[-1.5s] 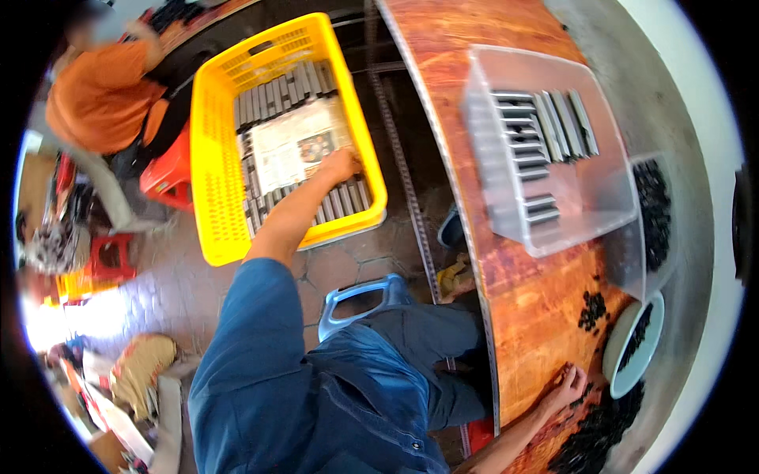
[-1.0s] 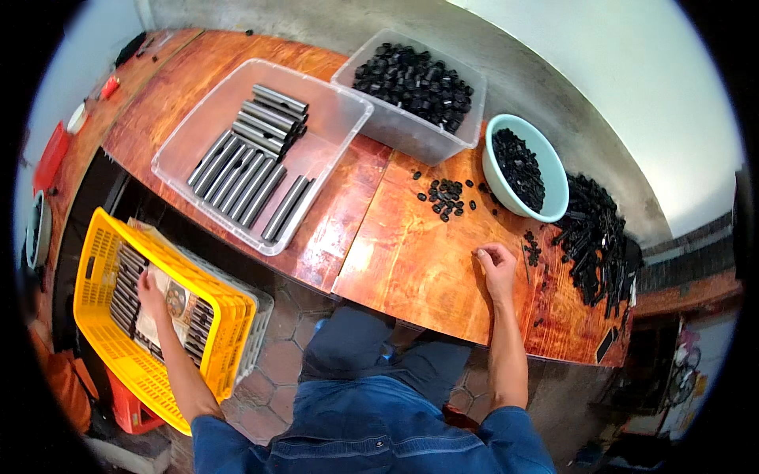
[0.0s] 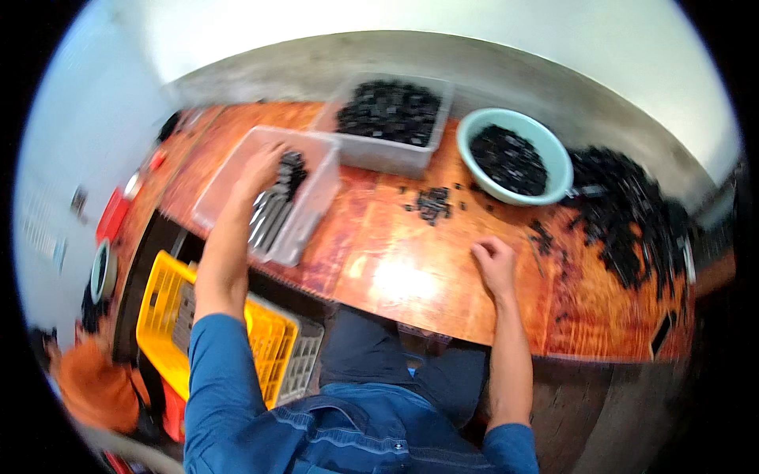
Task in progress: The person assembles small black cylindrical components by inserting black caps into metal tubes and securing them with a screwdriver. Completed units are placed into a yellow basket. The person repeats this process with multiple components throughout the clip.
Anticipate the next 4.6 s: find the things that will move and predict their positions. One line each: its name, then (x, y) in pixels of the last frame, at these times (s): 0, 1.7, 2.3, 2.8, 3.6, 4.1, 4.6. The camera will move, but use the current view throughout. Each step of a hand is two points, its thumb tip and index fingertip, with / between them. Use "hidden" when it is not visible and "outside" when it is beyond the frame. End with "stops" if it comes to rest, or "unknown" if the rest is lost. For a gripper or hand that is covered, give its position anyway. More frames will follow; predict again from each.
gray metal tube with oval hole: hidden (425, 231) (432, 219) (419, 213) stops
left hand: (272, 166)/(289, 146) (415, 224)/(431, 210) (424, 199)/(446, 200) (406, 194)/(425, 191) (408, 189)/(426, 187) stops
right hand: (476, 246)/(476, 246) (473, 246)/(472, 246) (473, 248)/(473, 248) (475, 270)/(475, 267) (465, 267)/(466, 261) (616, 287)/(626, 279) (618, 288)/(625, 283)

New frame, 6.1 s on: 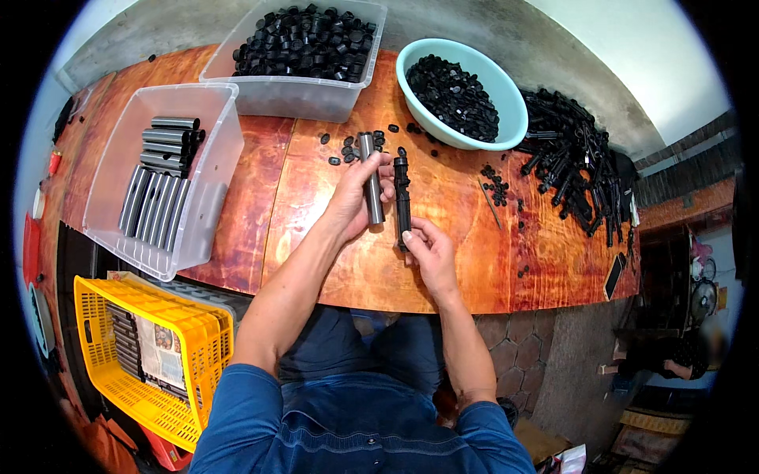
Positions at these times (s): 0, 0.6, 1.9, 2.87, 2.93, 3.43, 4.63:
gray metal tube with oval hole: (371, 179) (358, 173) (353, 174) (428, 154) (431, 156) (450, 168) (436, 170)
long black plastic insert: (402, 201) (392, 242) (389, 240) (405, 232) (406, 234) (405, 233) (400, 236)
left hand: (376, 154)/(389, 159) (339, 147)/(367, 146) (330, 148)/(359, 154) (423, 207)/(433, 187) (424, 209)/(435, 189) (425, 210)/(434, 198) (411, 194)/(430, 205)
right hand: (404, 233)/(399, 220) (402, 267)/(406, 256) (391, 251)/(397, 239) (455, 213)/(454, 209) (468, 193)/(467, 185) (453, 174)/(446, 168) (436, 179)/(430, 170)

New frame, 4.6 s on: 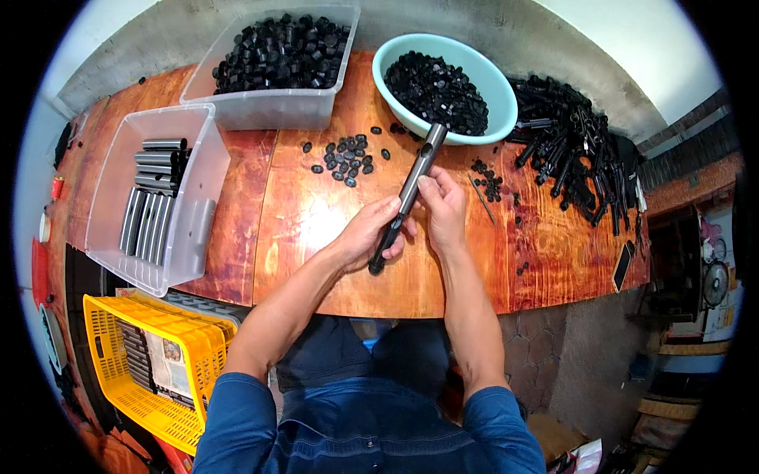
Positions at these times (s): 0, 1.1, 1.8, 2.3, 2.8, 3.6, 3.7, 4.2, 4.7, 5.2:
gray metal tube with oval hole: (421, 169) (364, 245) (357, 257) (364, 267) (359, 265) (363, 265) (361, 262) (385, 285) (387, 299) (379, 280)
long black plastic insert: (388, 241) (401, 316) (390, 308) (394, 312) (395, 308) (397, 309) (395, 309) (403, 341) (404, 354) (410, 327)
left hand: (396, 197)/(417, 207) (320, 199)/(357, 204) (310, 213)/(351, 206) (316, 222)/(359, 217) (307, 225)/(349, 216) (313, 223)/(356, 219) (313, 219)/(352, 217) (341, 237)/(385, 243) (342, 251)/(389, 254) (344, 226)/(362, 240)
right hand: (421, 179)/(416, 170) (445, 323)/(440, 263) (391, 318)/(407, 297) (391, 318)/(405, 301) (391, 311)/(390, 296) (387, 312)/(398, 293) (388, 313)/(400, 291) (446, 318)/(420, 279) (452, 330)/(423, 290) (454, 269)/(408, 260)

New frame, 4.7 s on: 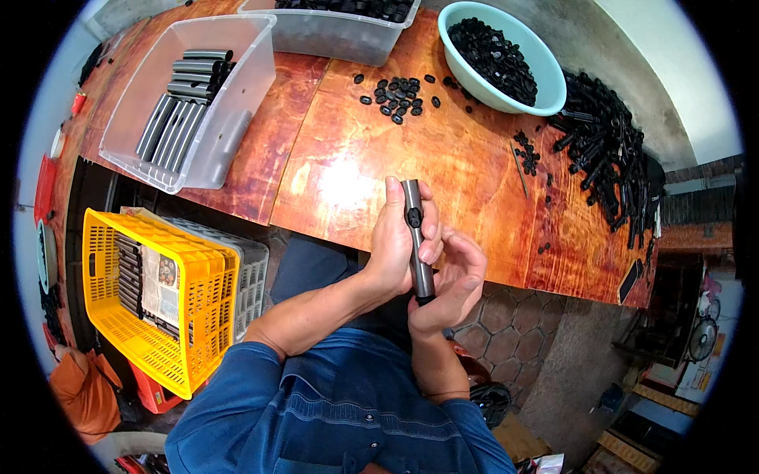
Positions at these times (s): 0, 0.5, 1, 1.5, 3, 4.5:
gray metal tube with oval hole: (417, 238) (411, 219) (407, 212) (397, 209) (383, 197) (416, 223)
long black plastic insert: (425, 300) (434, 273) (429, 265) (421, 263) (418, 245) (428, 282)
left hand: (382, 178)/(429, 192) (388, 155)/(402, 174) (395, 162)/(398, 168) (382, 155)/(390, 169) (364, 144)/(373, 152) (379, 159)/(419, 171)
right hand: (481, 280)/(455, 236) (489, 223)/(445, 203) (474, 223)/(439, 208) (447, 238)/(440, 230) (405, 247)/(426, 233) (505, 251)/(468, 210)

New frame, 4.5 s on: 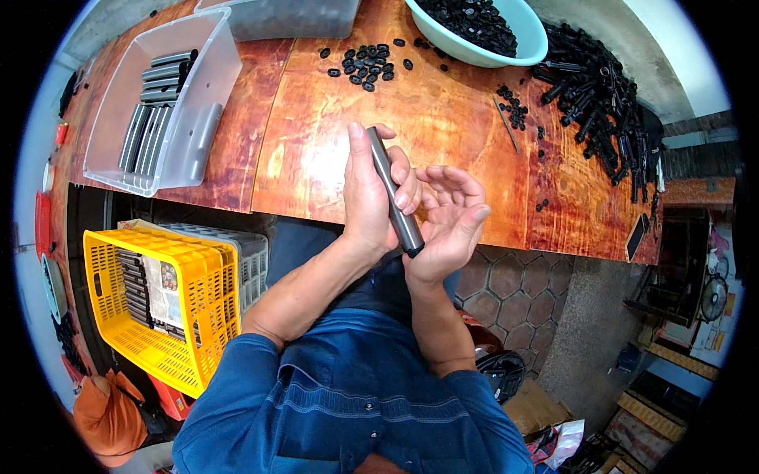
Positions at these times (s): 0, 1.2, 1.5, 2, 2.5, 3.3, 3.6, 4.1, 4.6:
gray metal tube with oval hole: (394, 190) (360, 178) (367, 164) (407, 80) (400, 74) (410, 68) (399, 73) (391, 85) (390, 93)
long black plastic insert: (414, 251) (376, 178) (367, 161) hidden hidden hidden hidden hidden hidden
black plastic end cap: hidden hidden hidden hidden outside outside (369, 32) (359, 50) (359, 60)
left hand: (345, 127)/(391, 134) (322, 138)/(376, 141) (337, 152)/(379, 139) outside (334, 15)/(340, 3) outside (359, 29)/(362, 17) (351, 50)/(359, 37) (358, 39)/(389, 44)
right hand: (493, 209)/(450, 170) (366, 223)/(374, 193) (376, 188)/(379, 162) (395, 94)/(408, 80) (396, 94)/(411, 75) (405, 90)/(420, 71) (404, 104)/(420, 78) (399, 111)/(412, 82) (393, 121)/(407, 95)

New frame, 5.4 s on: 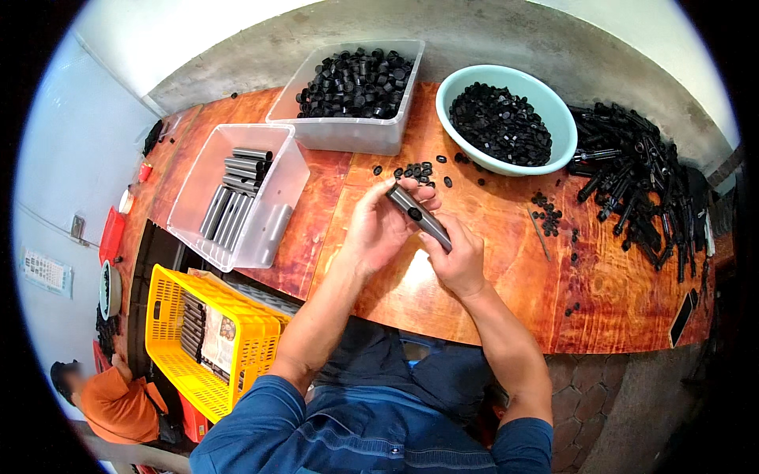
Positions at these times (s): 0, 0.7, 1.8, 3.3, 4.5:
gray metal tube with oval hole: (421, 217) (430, 215) (436, 204) (441, 208) (443, 213)
black plastic end cap: (393, 190) (402, 183) (414, 174) hidden hidden
left hand: (387, 180)/(414, 183) (397, 172)/(429, 173) (402, 163)/(415, 165) (423, 166)/(441, 183) (429, 170)/(454, 180)
right hand: (424, 234)/(435, 217) (431, 231)/(442, 218) (441, 220)/(455, 205) (441, 223)/(450, 218) (436, 227)/(440, 213)

